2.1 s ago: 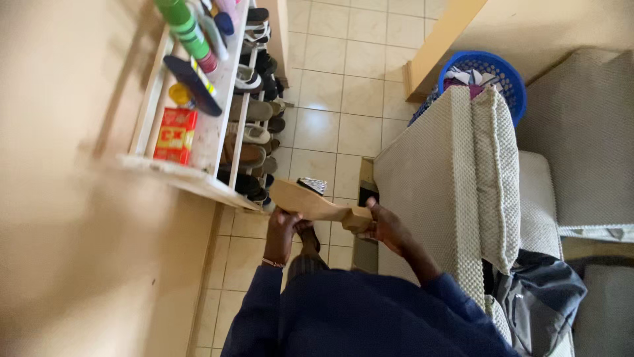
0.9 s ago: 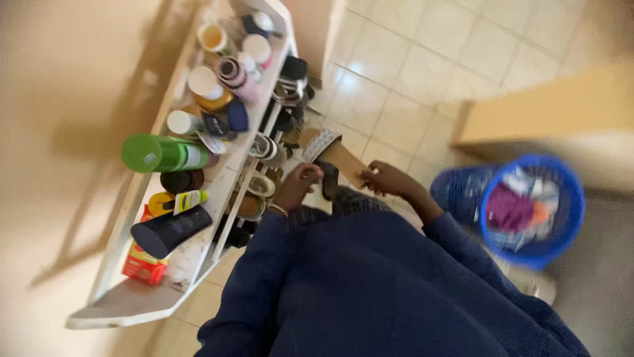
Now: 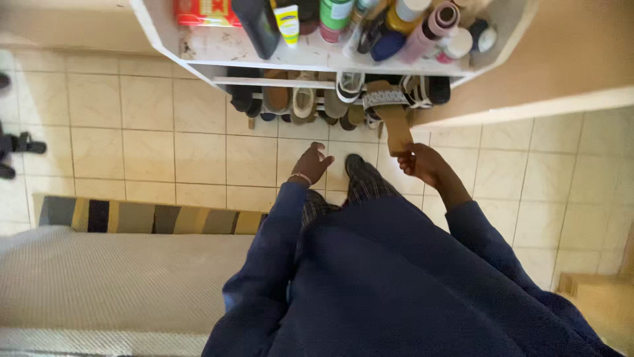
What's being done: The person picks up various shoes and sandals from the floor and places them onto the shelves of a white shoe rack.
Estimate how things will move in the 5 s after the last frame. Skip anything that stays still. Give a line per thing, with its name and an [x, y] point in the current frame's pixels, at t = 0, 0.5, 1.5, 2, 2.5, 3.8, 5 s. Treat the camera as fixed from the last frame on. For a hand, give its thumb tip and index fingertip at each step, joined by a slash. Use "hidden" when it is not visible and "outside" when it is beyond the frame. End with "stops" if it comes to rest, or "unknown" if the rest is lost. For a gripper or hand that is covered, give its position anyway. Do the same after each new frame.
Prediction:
tan heeled sandal with patterned strap: [391, 114] [376, 117] [422, 123] [422, 123] [422, 123] hidden hidden
white sneaker with dark trim: [349, 85] [329, 95] [368, 113] stops
left hand: [332, 156]/[321, 142] [334, 109]/[324, 97] [343, 212]/[336, 203] [352, 211]/[334, 201] [193, 312]/[162, 318] [93, 245]/[97, 238] [49, 235]/[55, 230]
right hand: [405, 142]/[398, 148] [388, 146]/[380, 151] [359, 167]/[356, 168] [320, 190]/[316, 186] [178, 210]/[178, 208] [56, 144]/[78, 146] [23, 136]/[33, 141]

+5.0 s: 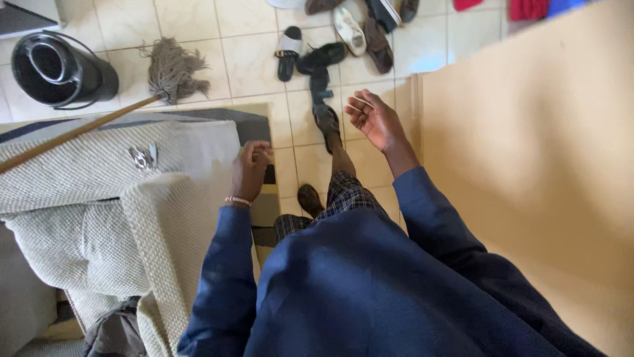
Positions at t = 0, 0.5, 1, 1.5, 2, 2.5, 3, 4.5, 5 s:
black strap sandal: [319, 87] [319, 87] [319, 87] [361, 78] [383, 53] [460, 147] [430, 290] outside outside
left hand: [263, 150]/[266, 147] [304, 161]/[302, 159] [315, 67]/[313, 69] [312, 119]/[317, 115] [309, 45]/[307, 40] [438, 75]/[441, 77] [477, 254]/[469, 248] outside outside
right hand: [369, 95]/[359, 97] [359, 126]/[359, 126] [355, 68]/[359, 72] [370, 78]/[376, 76] [424, 70]/[424, 75] [488, 175]/[476, 176] [417, 335]/[410, 323] outside outside

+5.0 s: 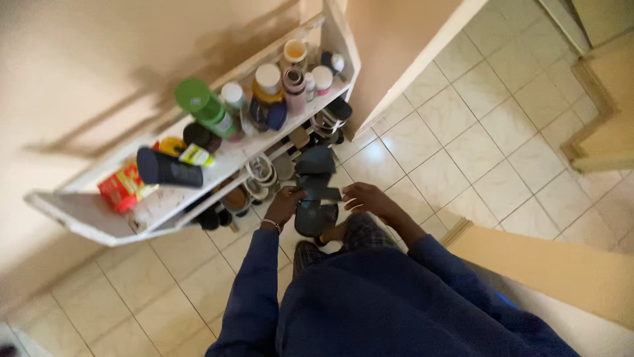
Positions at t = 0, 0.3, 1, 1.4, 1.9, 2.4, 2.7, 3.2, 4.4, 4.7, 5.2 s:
black strap sandal: [315, 190] [301, 193] [350, 154] [347, 149] [354, 146] [344, 148] [337, 142] [340, 133] hidden hidden hidden
left hand: [307, 193]/[304, 190] [301, 201]/[298, 202] [349, 179]/[341, 173] [354, 181]/[348, 176] [355, 183]/[351, 183] [348, 191]/[345, 190] [343, 202]/[340, 201] [334, 204]/[333, 202] outside outside outside
right hand: [351, 192]/[343, 193] [320, 216]/[332, 226] [370, 162]/[372, 166] [358, 152]/[360, 156] [361, 149]/[362, 151] [348, 149]/[351, 152] [341, 141]/[342, 144] [347, 144]/[346, 152] [190, 338]/[199, 348] [172, 331]/[182, 344] [119, 310]/[128, 326]

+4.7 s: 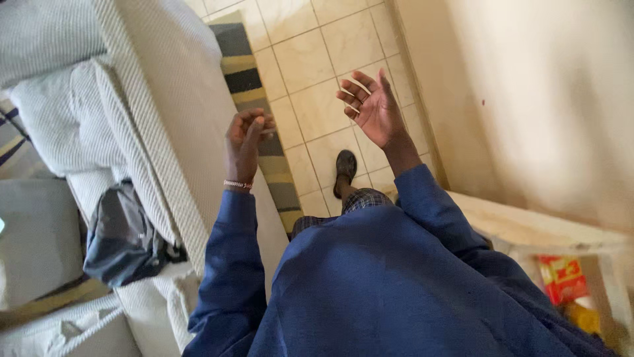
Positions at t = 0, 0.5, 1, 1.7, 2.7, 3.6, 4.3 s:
left hand: [259, 118]/[261, 111] [301, 50]/[302, 46] [288, 39]/[290, 38] outside outside outside outside
right hand: [383, 73]/[355, 77] [417, 18]/[387, 21] [401, 19]/[376, 22] outside outside outside outside

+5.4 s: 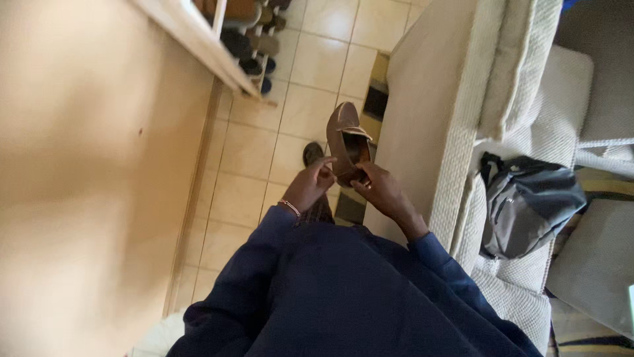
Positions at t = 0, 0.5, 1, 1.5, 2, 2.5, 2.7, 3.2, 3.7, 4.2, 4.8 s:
brown loafer: [348, 143] [333, 39] outside outside outside [228, 0] [228, 5] outside outside hidden hidden
left hand: [335, 178]/[334, 157] [339, 106]/[334, 94] [320, 26]/[306, 17] [301, 17]/[284, 11] [270, 32]/[246, 28] [263, 34]/[253, 37] [275, 42]/[266, 46] [286, 25]/[279, 32] [362, 70]/[357, 78] [392, 111]/[388, 117] [345, 99]/[343, 106]
right hand: [353, 182]/[357, 165] [343, 93]/[342, 86] outside [295, 15]/[293, 19] [253, 28]/[247, 23] [245, 21]/[242, 18] [243, 13]/[246, 21] [268, 43]/[276, 50] [316, 68]/[323, 75] [308, 89]/[318, 103] [247, 84]/[267, 108]

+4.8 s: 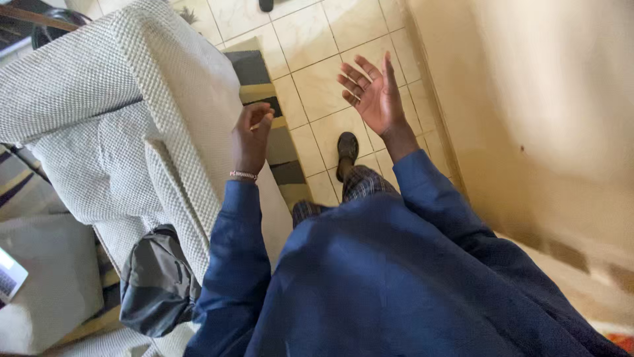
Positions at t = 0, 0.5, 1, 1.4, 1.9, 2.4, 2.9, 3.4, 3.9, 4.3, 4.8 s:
black lace-up dress shoe: outside outside outside outside outside outside outside outside outside [364, 118] [384, 262]
left hand: [270, 114]/[268, 107] [283, 92]/[281, 85] [276, 71]/[274, 68] [267, 47]/[265, 48] outside outside outside outside outside/[364, 3] [324, 117]/[341, 136] [338, 221]/[349, 235]
right hand: [391, 56]/[356, 57] [391, 36]/[358, 39] [390, 26]/[364, 31] [351, 1]/[338, 15] outside outside outside outside [339, 56]/[325, 51] [328, 138]/[320, 125] [341, 243]/[334, 228]

